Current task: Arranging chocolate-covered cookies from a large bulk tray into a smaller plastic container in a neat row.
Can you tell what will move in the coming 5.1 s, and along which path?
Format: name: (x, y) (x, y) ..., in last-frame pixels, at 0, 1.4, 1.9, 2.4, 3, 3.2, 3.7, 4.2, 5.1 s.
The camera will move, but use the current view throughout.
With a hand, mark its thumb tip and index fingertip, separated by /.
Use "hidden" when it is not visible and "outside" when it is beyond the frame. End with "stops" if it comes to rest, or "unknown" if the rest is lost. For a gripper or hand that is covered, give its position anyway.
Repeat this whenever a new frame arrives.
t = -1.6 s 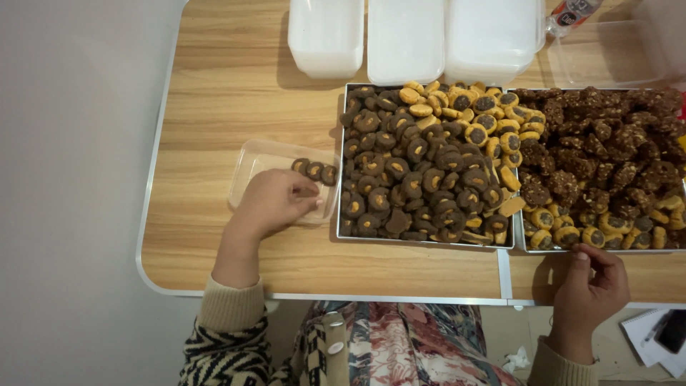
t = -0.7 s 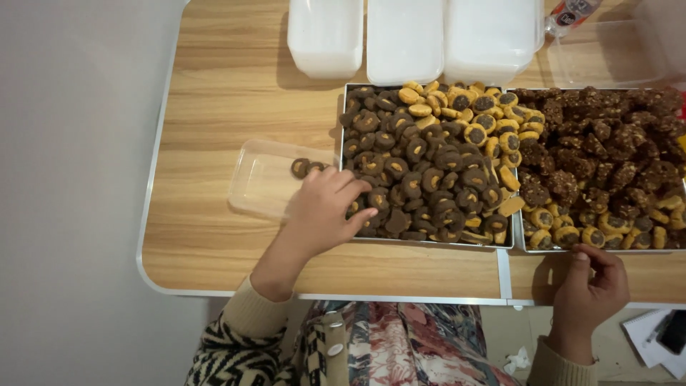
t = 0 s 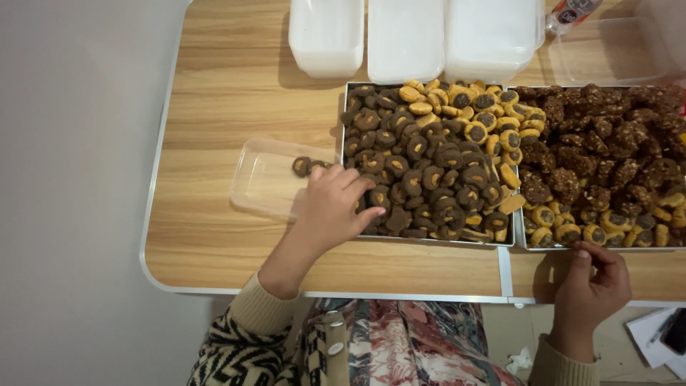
chocolate cookie with nut: (379, 197) (380, 197) (300, 155) (278, 158) (277, 161) (281, 161) stops
left hand: (386, 211)/(371, 188) (384, 212)/(381, 182) (311, 171)/(301, 148) (281, 172)/(282, 152) (285, 175)/(278, 155) (287, 176)/(279, 159) (283, 169)/(280, 158) (285, 171)/(272, 167) (272, 160)/(261, 146)

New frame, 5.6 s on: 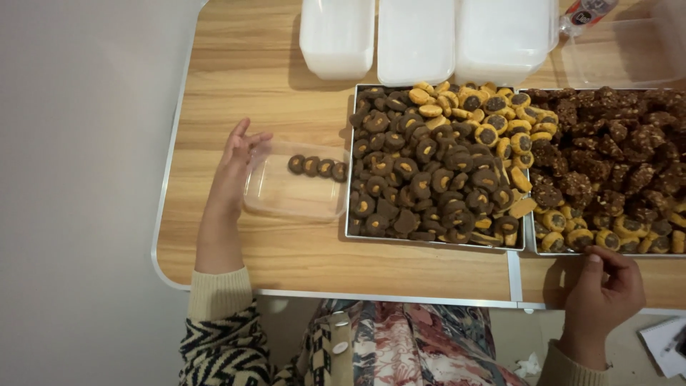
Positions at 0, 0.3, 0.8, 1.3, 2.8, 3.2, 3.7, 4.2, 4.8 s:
yellow cookie with chocolate center: hidden hidden hidden hidden hidden (438, 72) (485, 132) (487, 134) (489, 136)
yellow cookie with chocolate center: hidden hidden hidden hidden hidden hidden hidden (429, 107) (442, 135)
left hand: (235, 137)/(245, 120) (241, 139)/(245, 123) (244, 139)/(246, 125) (379, 194)/(379, 157) (385, 203)/(391, 183) (383, 201)/(391, 176) (379, 197)/(389, 172) (380, 195)/(386, 172) (379, 189)/(388, 168)
right hand: (599, 256)/(594, 249) (597, 256)/(592, 248) (596, 255)/(592, 249) (627, 249)/(621, 243) (419, 91)/(421, 90) (435, 82)/(427, 75) (475, 124)/(469, 117) (431, 117)/(426, 108) (441, 137)/(436, 129)

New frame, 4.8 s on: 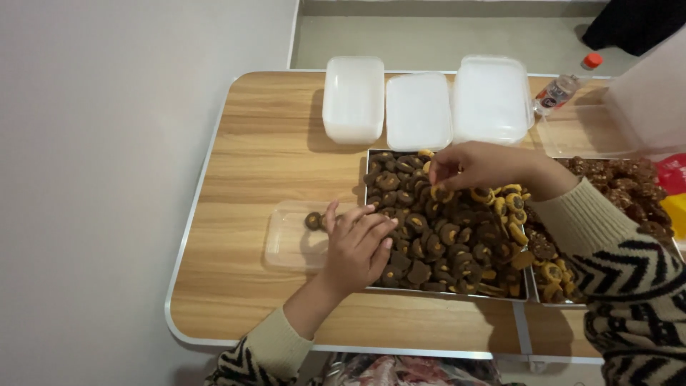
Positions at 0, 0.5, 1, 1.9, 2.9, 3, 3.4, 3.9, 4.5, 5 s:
left hand: (391, 239)/(399, 221) (387, 236)/(395, 220) (385, 235)/(395, 220) (387, 238)/(395, 225) (383, 236)/(391, 224) (384, 236)/(392, 224) (384, 237)/(392, 227) stops
right hand: (442, 194)/(436, 187) (436, 153)/(438, 149) (429, 156)/(441, 154) (464, 180)/(468, 182) (447, 164)/(442, 158) (449, 164)/(445, 160) (486, 174)/(482, 165) (510, 177)/(488, 173) (520, 158)/(507, 159) (515, 152)/(502, 147)

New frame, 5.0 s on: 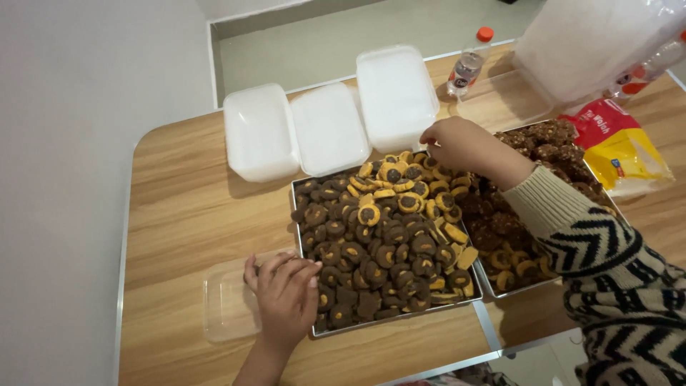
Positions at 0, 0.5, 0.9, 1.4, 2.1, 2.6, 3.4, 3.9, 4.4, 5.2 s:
right hand: (433, 145)/(422, 141) (409, 156)/(393, 151) (414, 154)/(401, 161) (417, 153)/(413, 149) (434, 195)/(433, 183) (411, 158)/(407, 159) (399, 162)/(395, 157) (400, 158)/(391, 160) (397, 162)/(389, 159) (393, 165)/(386, 161)

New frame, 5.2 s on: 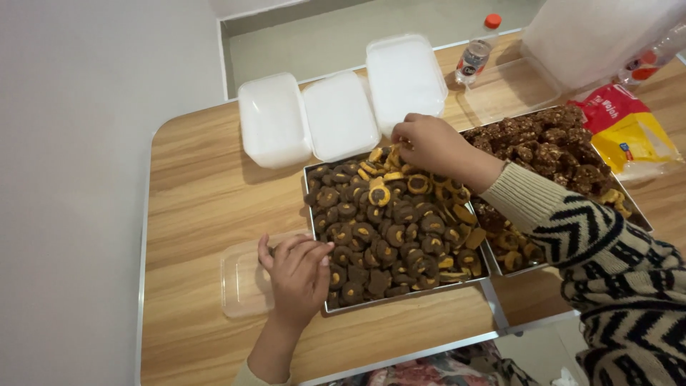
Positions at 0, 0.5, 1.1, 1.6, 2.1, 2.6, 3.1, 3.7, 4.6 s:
left hand: (325, 255)/(332, 252) (326, 256)/(333, 253) (328, 256)/(335, 252) (326, 256)/(333, 253) (327, 257)/(334, 247) (330, 257)/(338, 247) (327, 255)/(335, 246) (358, 277)/(354, 250) (353, 258)/(355, 241)
right hand: (401, 149)/(394, 145) (403, 145)/(396, 138) (460, 167)/(452, 151) (416, 169)/(403, 163) (440, 173)/(435, 155) (451, 206)/(448, 196) (389, 209)/(385, 186) (373, 269)/(359, 239) (435, 195)/(437, 179)

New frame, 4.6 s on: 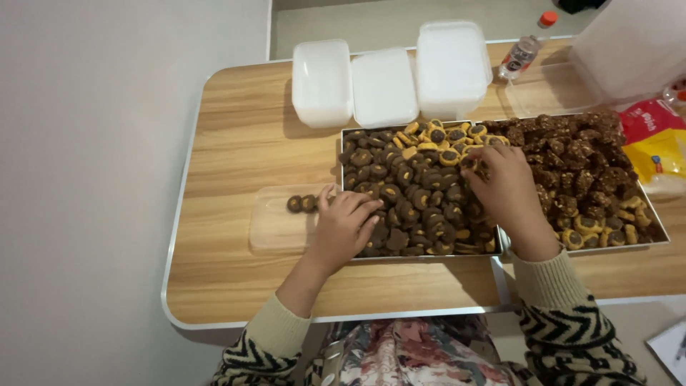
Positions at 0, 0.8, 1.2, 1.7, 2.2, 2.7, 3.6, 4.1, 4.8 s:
chocolate cookie with nut: hidden (448, 178) (432, 214) (431, 235) (425, 241) (307, 210) (277, 206) stops
left hand: (378, 218)/(382, 204) (377, 216)/(381, 202) (413, 230)/(420, 204) (427, 249)/(424, 226) (425, 253)/(428, 228) (314, 224)/(304, 202) (283, 215)/(274, 206) (278, 215)/(281, 201) (281, 212)/(274, 214)
right hand: (465, 175)/(470, 160) (443, 187)/(445, 171) (442, 216)/(434, 202) (439, 234)/(458, 153) (435, 239)/(459, 154) (498, 200)/(524, 151) (498, 209)/(523, 167) (495, 210)/(516, 169) (463, 224)/(467, 206)

